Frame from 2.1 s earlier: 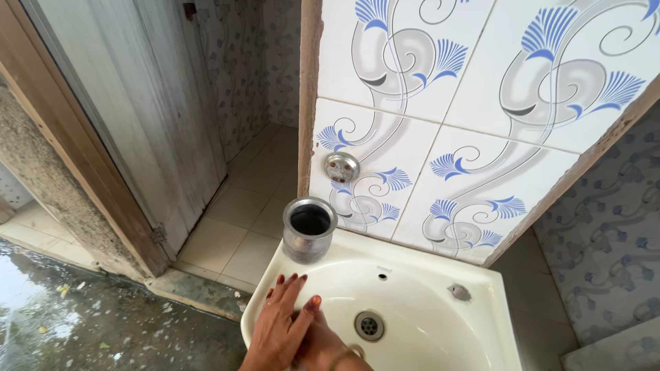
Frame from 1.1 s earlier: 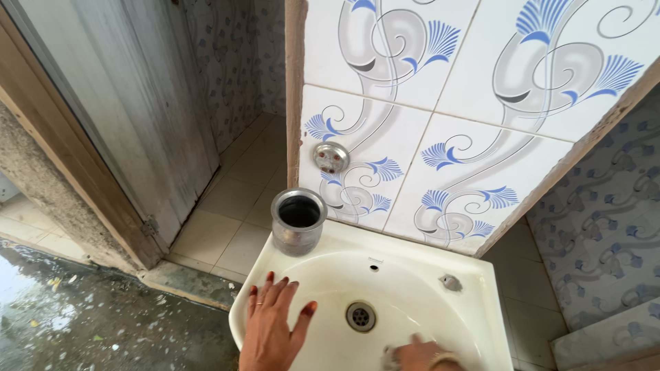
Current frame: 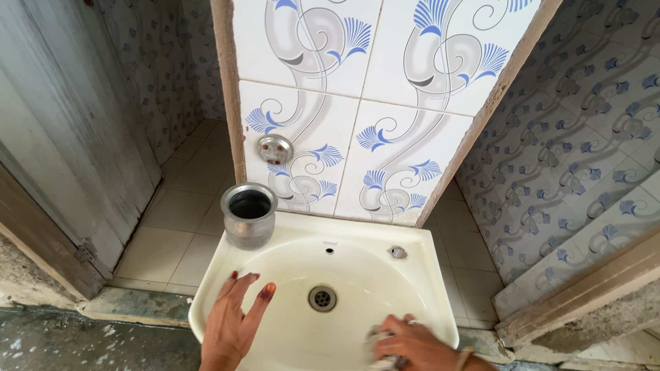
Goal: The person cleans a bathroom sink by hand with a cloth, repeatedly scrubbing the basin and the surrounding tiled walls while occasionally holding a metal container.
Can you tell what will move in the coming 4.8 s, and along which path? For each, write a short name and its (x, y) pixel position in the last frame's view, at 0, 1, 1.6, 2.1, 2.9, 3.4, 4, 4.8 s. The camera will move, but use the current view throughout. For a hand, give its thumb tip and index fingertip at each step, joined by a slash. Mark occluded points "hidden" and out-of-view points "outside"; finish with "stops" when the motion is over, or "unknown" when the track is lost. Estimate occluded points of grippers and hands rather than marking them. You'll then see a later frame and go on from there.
greyish-white cleaning cloth: (383, 348) (400, 342) (294, 348) (354, 333) (383, 305) (297, 283) (399, 248) (397, 241)
left hand: (270, 287)/(255, 277) (282, 308)/(274, 294) (293, 318)/(279, 284) (293, 325)/(287, 281) (286, 311)/(283, 273) (285, 305)/(276, 268) (292, 320)/(273, 286) (295, 332)/(276, 291)
right hand: outside/(380, 362) (382, 364)/(397, 347) (296, 361)/(294, 351) (334, 354)/(340, 323) (377, 356)/(370, 313) (293, 286)/(295, 275) (402, 258)/(406, 239) (409, 253)/(399, 237)

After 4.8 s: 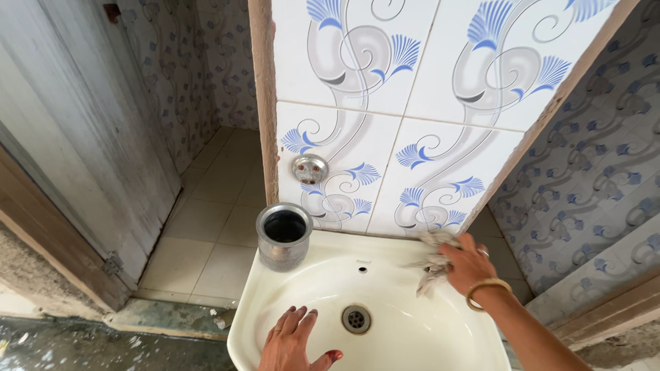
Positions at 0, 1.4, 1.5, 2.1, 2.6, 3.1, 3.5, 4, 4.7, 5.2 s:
greyish-white cleaning cloth: (436, 257) (436, 265) (434, 269) (374, 357) (315, 317) (366, 355) (330, 293) (344, 355) (396, 343) (312, 329)
left hand: (335, 357)/(311, 311) (330, 354)/(306, 304) (330, 355)/(305, 303) (320, 339)/(308, 296) (303, 335)/(298, 297) (298, 332)/(299, 290) (301, 333)/(299, 292) (304, 327)/(302, 287) (301, 330)/(302, 293) (299, 338)/(296, 295)
right hand: (450, 270)/(438, 252) (435, 279)/(436, 257) (436, 285)/(442, 265) (373, 361)/(366, 345) (327, 337)/(311, 318) (360, 361)/(353, 345) (339, 310)/(326, 300) (350, 350)/(350, 334) (411, 367)/(390, 342) (305, 343)/(300, 321)

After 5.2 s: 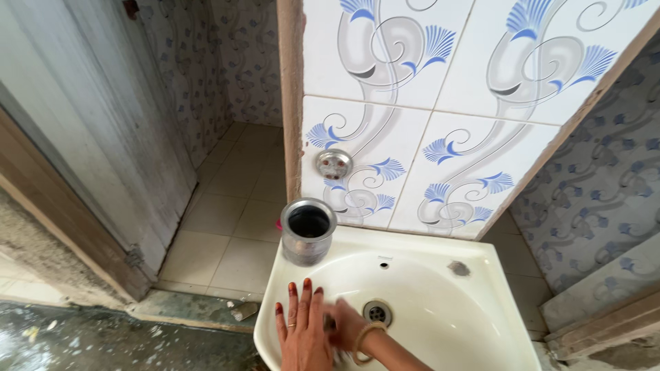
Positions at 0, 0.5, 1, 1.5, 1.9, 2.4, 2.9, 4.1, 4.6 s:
greyish-white cleaning cloth: (330, 322) (337, 300) (335, 297) (396, 350) (358, 291) (376, 358) (407, 366) (470, 330) (348, 348)
left hand: (319, 331)/(315, 288) (322, 320)/(318, 280) (320, 318)/(315, 282) (314, 325)/(317, 284) (315, 322)/(314, 285) (321, 320)/(313, 282) (328, 318)/(316, 285) (325, 321)/(315, 285) (323, 315)/(316, 284)
right hand: (324, 335)/(318, 313) (327, 308)/(334, 293) (338, 322)/(318, 308) outside/(389, 342) (375, 319)/(350, 305) (374, 356)/(373, 341) outside (497, 357)/(474, 336) outside/(349, 355)

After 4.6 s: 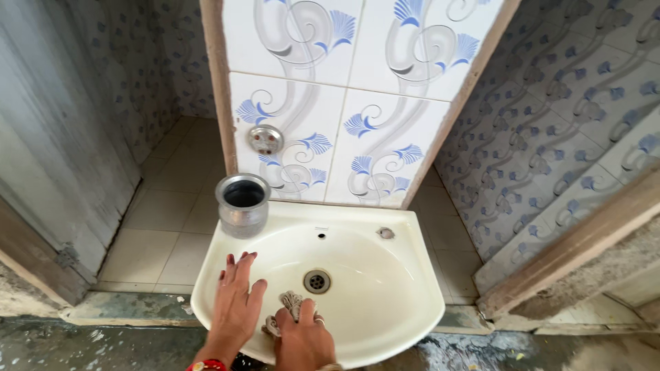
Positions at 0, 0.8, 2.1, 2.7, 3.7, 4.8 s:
small steel pot: (243, 204) (243, 204) (243, 204) (243, 204) (243, 204) (236, 187)
greyish-white cleaning cloth: (286, 311) (421, 296) (377, 325) (370, 325) (251, 281) (251, 287)
left hand: (260, 280)/(255, 254) (261, 282)/(252, 259) (260, 273)/(249, 254) (260, 275)/(247, 258) (235, 253)/(231, 245) (245, 197)/(232, 190)
right hand: (285, 342)/(286, 318) (412, 319)/(412, 296) (388, 348)/(386, 335) (390, 346)/(381, 333) (244, 314)/(237, 292) (254, 283)/(250, 268)

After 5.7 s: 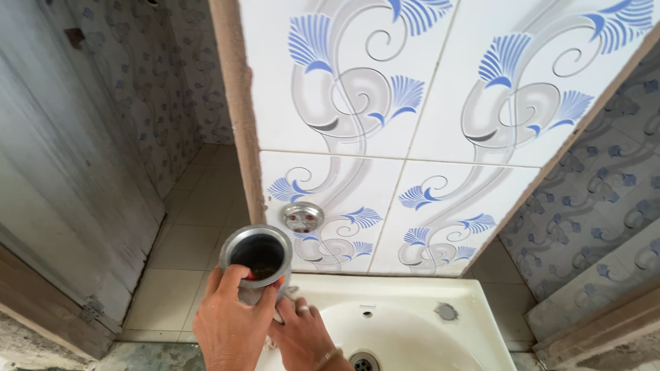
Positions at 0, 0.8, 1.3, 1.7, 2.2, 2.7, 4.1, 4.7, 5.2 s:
small steel pot: (256, 264) (242, 263) (248, 250) (267, 276) (276, 290) stops
greyish-white cleaning cloth: (287, 304) (282, 289) (273, 308) (344, 295) (358, 297) (453, 307) (368, 336) outside outside
left hand: (273, 284)/(249, 277) (263, 284)/(239, 276) (267, 269)/(242, 260) (282, 297)/(259, 284) (294, 313)/(262, 279) (301, 309)/(257, 279) outside/(264, 346) outside/(271, 352) outside/(278, 348)
right hand: (287, 338)/(273, 323) (287, 324)/(267, 298) (270, 334)/(258, 321) (355, 321)/(341, 305) (364, 330)/(347, 312) (447, 334)/(443, 312) (385, 346)/(369, 326) outside outside/(381, 368)

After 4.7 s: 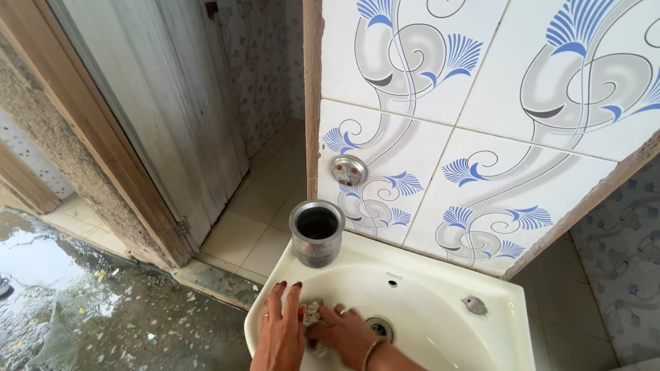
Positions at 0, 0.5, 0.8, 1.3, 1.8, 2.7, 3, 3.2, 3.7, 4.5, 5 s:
greyish-white cleaning cloth: (312, 322) (429, 354) (310, 322) (433, 343) (323, 339) (375, 300) (394, 320) (383, 306) (382, 334) (363, 300) (359, 299)
left hand: (299, 310)/(298, 281) (308, 304)/(304, 280) (305, 307)/(305, 281) (311, 306)/(305, 282) (305, 309)/(298, 291) (386, 310)/(380, 277) (404, 335)/(401, 303) (396, 311)/(390, 298) (397, 310)/(380, 310) (371, 283)/(361, 307) (369, 285)/(358, 305)
right hand: (334, 346)/(315, 330) (406, 370)/(395, 339) (321, 350)/(303, 322) (418, 358)/(415, 342) (326, 324)/(325, 322) (384, 287)/(356, 275) (397, 290)/(378, 271) (391, 284)/(357, 273) (400, 286)/(372, 288) (376, 279)/(363, 297) (376, 281)/(362, 296)

